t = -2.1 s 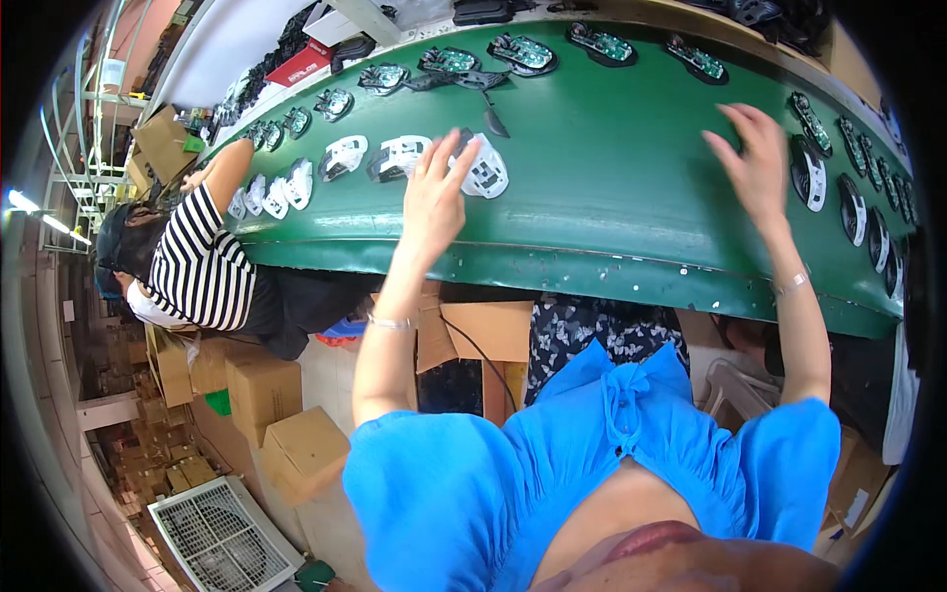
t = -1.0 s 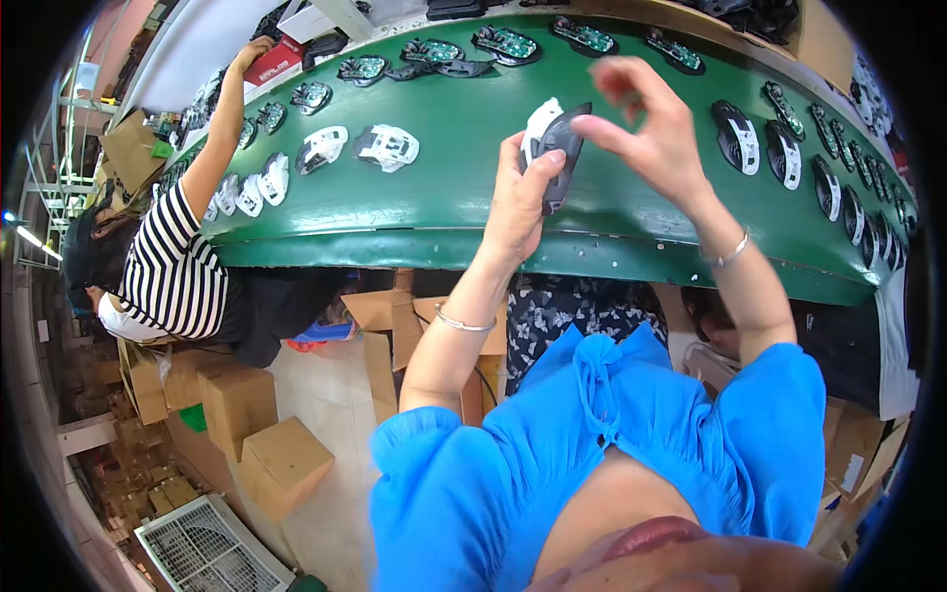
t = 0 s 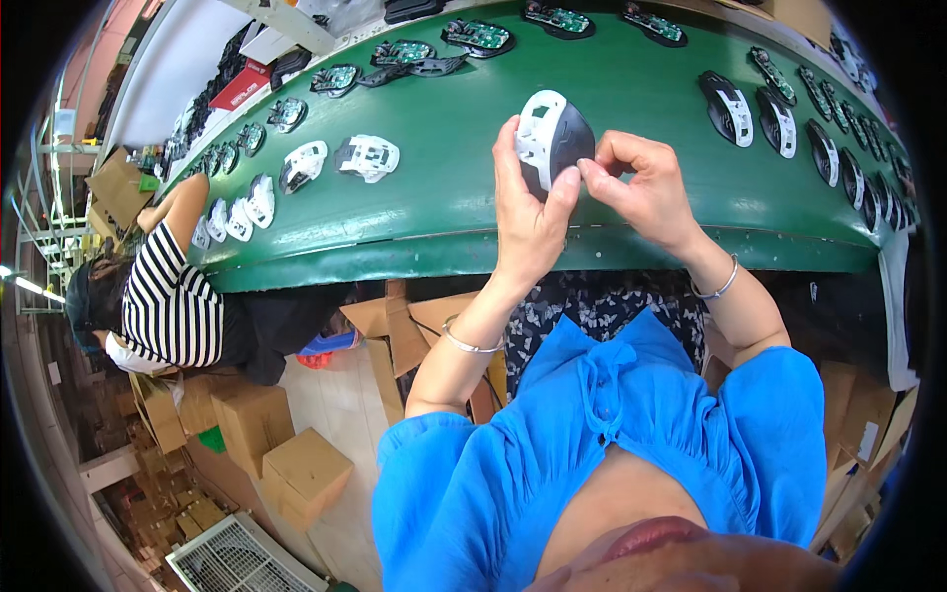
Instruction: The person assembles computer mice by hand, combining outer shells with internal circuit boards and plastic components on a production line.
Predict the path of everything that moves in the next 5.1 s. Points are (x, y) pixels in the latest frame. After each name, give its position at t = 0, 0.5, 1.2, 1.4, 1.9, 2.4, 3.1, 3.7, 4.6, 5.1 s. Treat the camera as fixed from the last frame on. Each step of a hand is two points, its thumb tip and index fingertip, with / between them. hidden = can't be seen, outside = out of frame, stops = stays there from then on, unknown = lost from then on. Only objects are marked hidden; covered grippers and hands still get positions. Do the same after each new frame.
white mouse shell: (547, 142) (581, 179) (586, 153) (589, 157) (640, 120) (717, 87) stops
black mouse side panel: (570, 148) (609, 202) (588, 166) (587, 165) (630, 128) (705, 90) stops
white mouse shell: (367, 157) (367, 157) (367, 157) (367, 157) (367, 157) (438, 132) (481, 129) (522, 118) (525, 115) (566, 143)
black mouse side panel: (435, 67) (435, 67) (435, 67) (435, 67) (435, 67) (435, 67) (537, 112) (572, 117) (555, 119) (599, 165)
left hand: (573, 170)/(516, 119) (578, 236)/(533, 144) (561, 190)/(540, 156) (562, 195)/(546, 165) (523, 167)/(503, 117) (431, 160)/(426, 109) (448, 111)/(492, 122) (479, 109)/(519, 102) (556, 133)/(516, 103) (579, 202)/(525, 109)
right hand: (581, 172)/(604, 179) (604, 196)/(588, 181) (588, 159)/(587, 112) (594, 189)/(582, 148) (622, 127)/(634, 82) (526, 80)/(515, 60) (570, 75)/(560, 91) (587, 117)/(592, 125) (575, 131)/(600, 143) (596, 180)/(591, 126)

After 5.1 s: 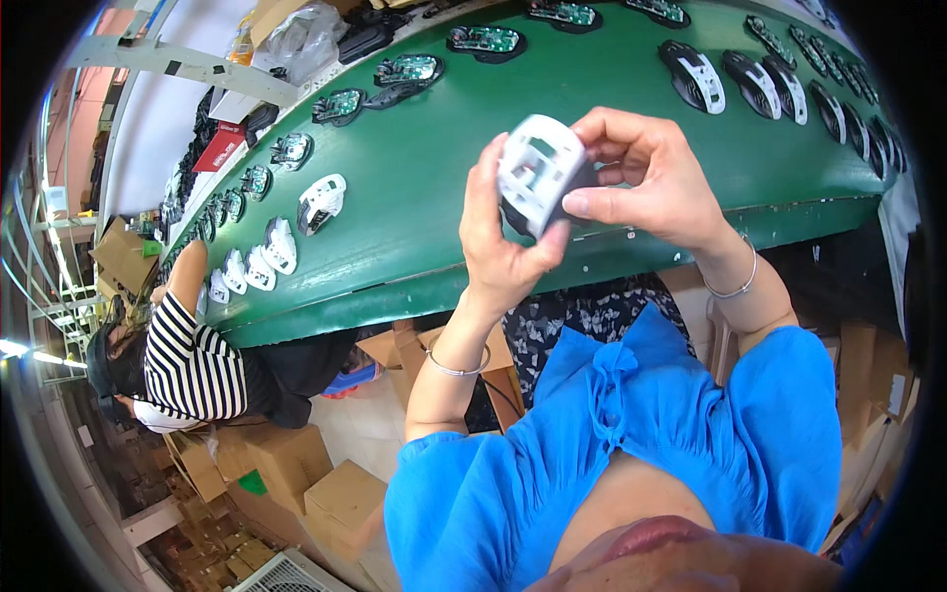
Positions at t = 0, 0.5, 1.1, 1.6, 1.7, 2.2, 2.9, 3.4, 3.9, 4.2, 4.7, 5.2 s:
white mouse shell: (539, 172) (558, 177) (563, 184) (644, 77) (660, 74) (683, 81) stops
black mouse side panel: (571, 189) (571, 204) (567, 195) (636, 89) (650, 83) (669, 87) stops
white mouse shell: (321, 203) (321, 203) (321, 203) (321, 203) (321, 203) (404, 161) (467, 132) (508, 124) (514, 118) (536, 117) (579, 131) (583, 135)
black mouse side panel: (394, 95) (394, 95) (394, 95) (394, 95) (394, 95) (394, 95) (499, 133) (539, 139) (541, 134) (557, 131) (589, 173) (583, 158)
left hand: (564, 220)/(498, 140) (566, 230)/(533, 150) (549, 212)/(537, 172) (474, 208)/(445, 159) (399, 203)/(365, 172) (426, 177)/(381, 153) (464, 137)/(492, 131) (479, 126)/(511, 117) (471, 110)/(538, 107) (577, 146)/(530, 101) (605, 191)/(538, 110) (571, 184)/(556, 158)
right hand: (573, 201)/(561, 149) (583, 176)/(587, 173) (576, 193)/(559, 156) (641, 98)/(670, 64) (659, 93)/(690, 64) (440, 74)/(428, 70) (521, 156)/(517, 145) (546, 160)/(569, 161) (558, 158)/(581, 158) (566, 171)/(571, 161) (597, 163)/(584, 150) (596, 131)/(599, 134)

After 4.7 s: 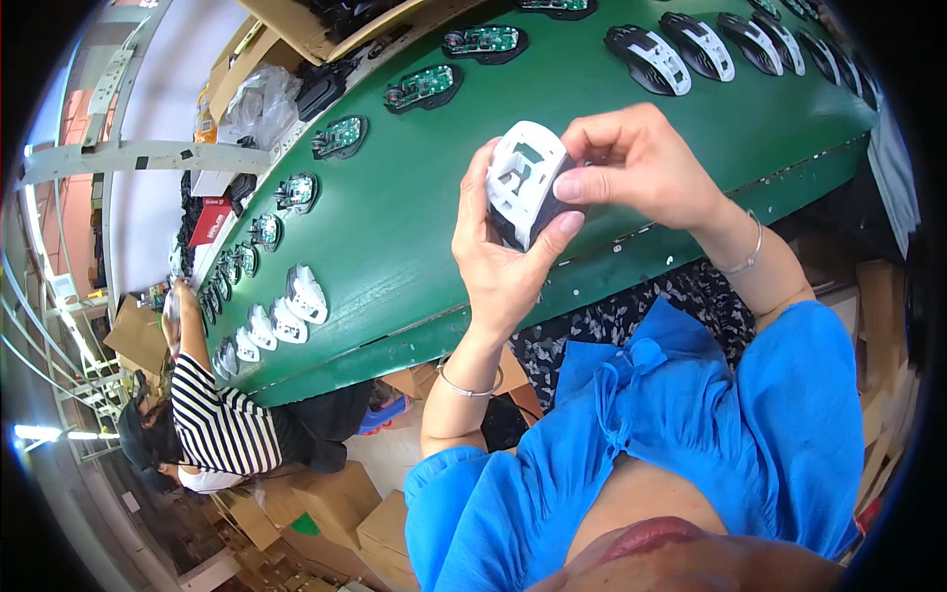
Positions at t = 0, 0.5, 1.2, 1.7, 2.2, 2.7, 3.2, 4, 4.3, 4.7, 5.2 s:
white mouse shell: (527, 181) (546, 160) (559, 162) (609, 90) (622, 79) (634, 70) (646, 61) stops
black mouse side panel: (558, 204) (557, 177) (555, 176) (595, 101) (609, 91) (623, 81) (636, 71) stops
left hand: (580, 216)/(497, 145) (551, 205)/(534, 179) (549, 207)/(544, 182) (475, 262)/(454, 221) outside (335, 588)/(382, 546) (528, 176)/(531, 178) (532, 197)/(534, 194) (497, 156)/(497, 141) (552, 139)/(555, 128) (537, 186)/(535, 176)
right hand: (563, 193)/(549, 180) (564, 147)/(569, 146) (584, 181)/(553, 158) (594, 120)/(610, 68) (720, 302)/(718, 283) (687, 317)/(687, 294) (638, 217)/(639, 208) (736, 251)/(735, 263) (751, 218)/(744, 198) outside unknown

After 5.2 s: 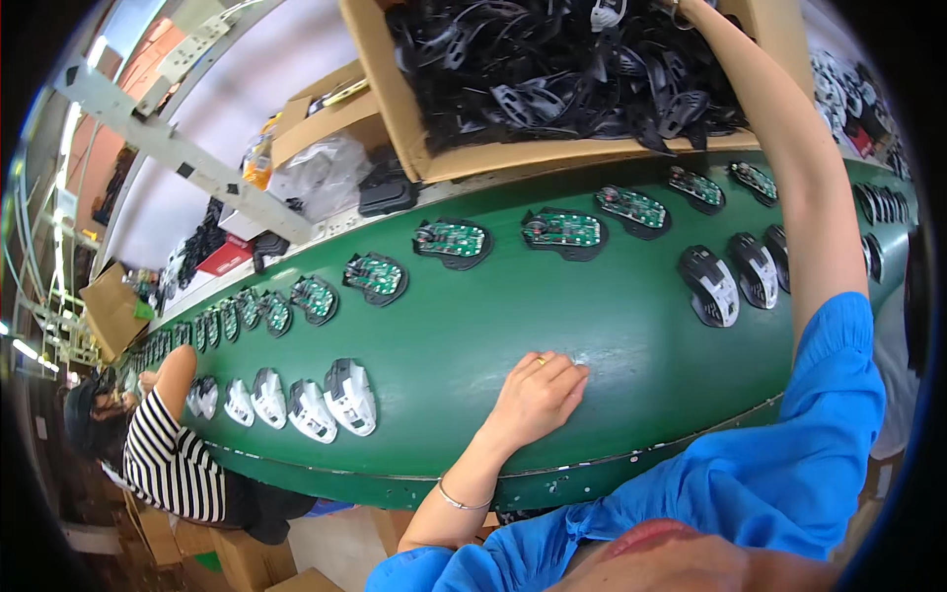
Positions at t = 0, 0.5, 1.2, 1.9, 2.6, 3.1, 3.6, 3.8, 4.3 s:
white mouse shell: (607, 13) (607, 13) (584, 24) (427, 245) (553, 427) (551, 446) (467, 415) (464, 415) (468, 395)
bunch of black side panels: hidden hidden hidden hidden (224, 311) (255, 322) stops
black mouse side panel: hidden hidden hidden hidden hidden (350, 298) (569, 359) (596, 374) (596, 374)
black mouse side panel: hidden hidden hidden hidden hidden (317, 360) (440, 349) stops
left hand: (581, 381)/(584, 373) (576, 357)/(584, 345) (581, 9)/(565, 2) (367, 255)/(395, 220) (539, 453)/(533, 415) (523, 474)/(522, 455) (437, 427)/(469, 423) (438, 437)/(441, 416) (445, 393)/(443, 378)
right hand: outside outside outside outside (232, 325)/(221, 307) (365, 317)/(343, 284) (573, 328)/(548, 313) (599, 335)/(571, 317) (655, 370)/(636, 349)

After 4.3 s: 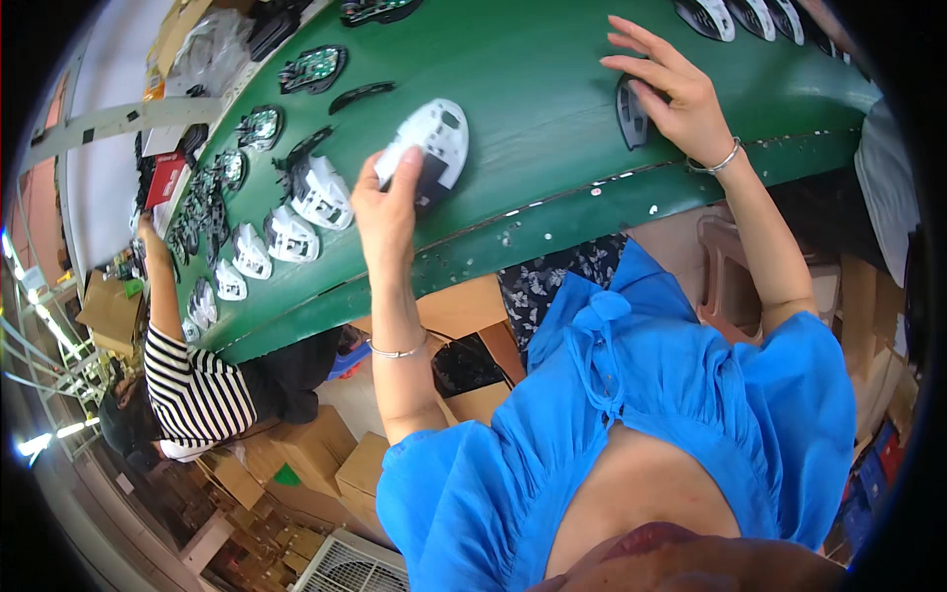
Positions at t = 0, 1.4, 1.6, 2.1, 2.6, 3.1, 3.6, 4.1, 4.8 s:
white mouse shell: (426, 151) (453, 121) (435, 103) (427, 126) (444, 129) (439, 141) (429, 135) (466, 164) (492, 138)
black mouse side panel: (630, 112) (595, 104) (584, 84) (447, 139) (462, 146) (464, 150) (444, 151) (493, 186) (493, 173)
left hand: (396, 152)/(394, 144) (458, 145)/(407, 103) (454, 125)/(417, 102) (379, 125)/(466, 101) (431, 136)/(469, 111) (500, 168)/(427, 112) (477, 165)/(447, 109) (525, 204)/(428, 125) (497, 173)/(483, 110)
right hand: (640, 79)/(607, 54) (609, 103)/(619, 99) (595, 86)/(603, 91) (487, 135)/(504, 126) (498, 145)/(529, 139) (514, 162)/(549, 155) (498, 176)/(536, 163) (521, 181)/(507, 147) (502, 131)/(486, 65)

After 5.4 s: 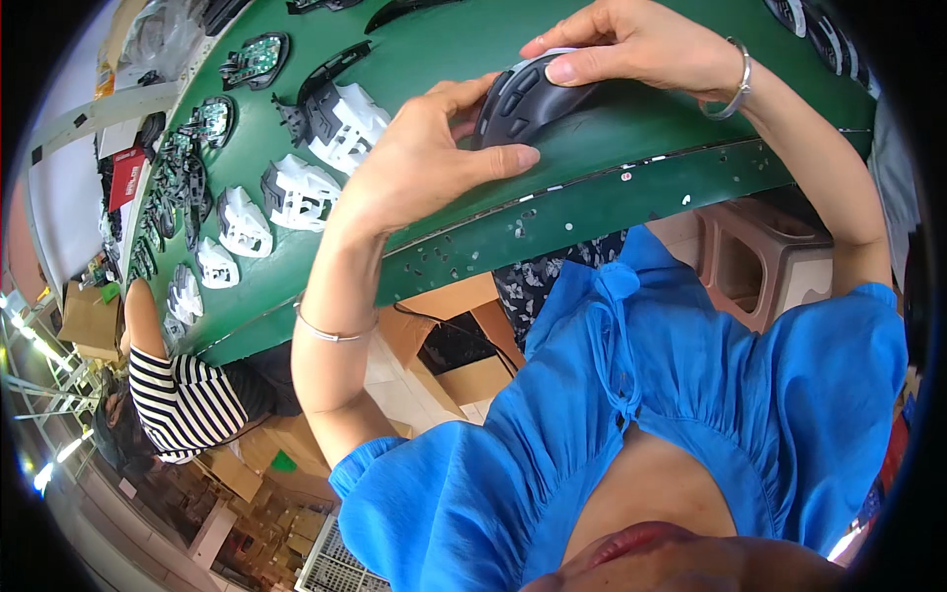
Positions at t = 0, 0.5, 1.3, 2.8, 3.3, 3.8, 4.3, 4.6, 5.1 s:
white mouse shell: (536, 86) (528, 77) (789, 16) stops
black mouse side panel: (533, 104) (515, 84) hidden (841, 63) stops
black mouse side panel: (407, 9) (407, 9) (407, 9) (530, 31) (615, 125) (598, 136) (603, 156) (659, 254) (619, 220)
white mouse shell: (348, 127) (348, 127) (347, 116) (442, 114) (509, 72) (523, 107) (527, 117) (581, 178) (586, 160)
left hand: (529, 169)/(510, 87) (516, 162)/(523, 96) (386, 107)/(313, 108) (462, 139)/(409, 76) (479, 69)/(485, 34) (580, 141)/(476, 54) (608, 200)/(469, 61) (605, 245)/(517, 87) (606, 235)/(549, 90)
right hand: (560, 76)/(541, 55) (557, 78)/(542, 62) outside (544, 29)/(551, 16) (610, 90)/(618, 82) (609, 127)/(644, 126) (619, 196)/(648, 172) (670, 238)/(638, 169) (633, 198)/(615, 184)

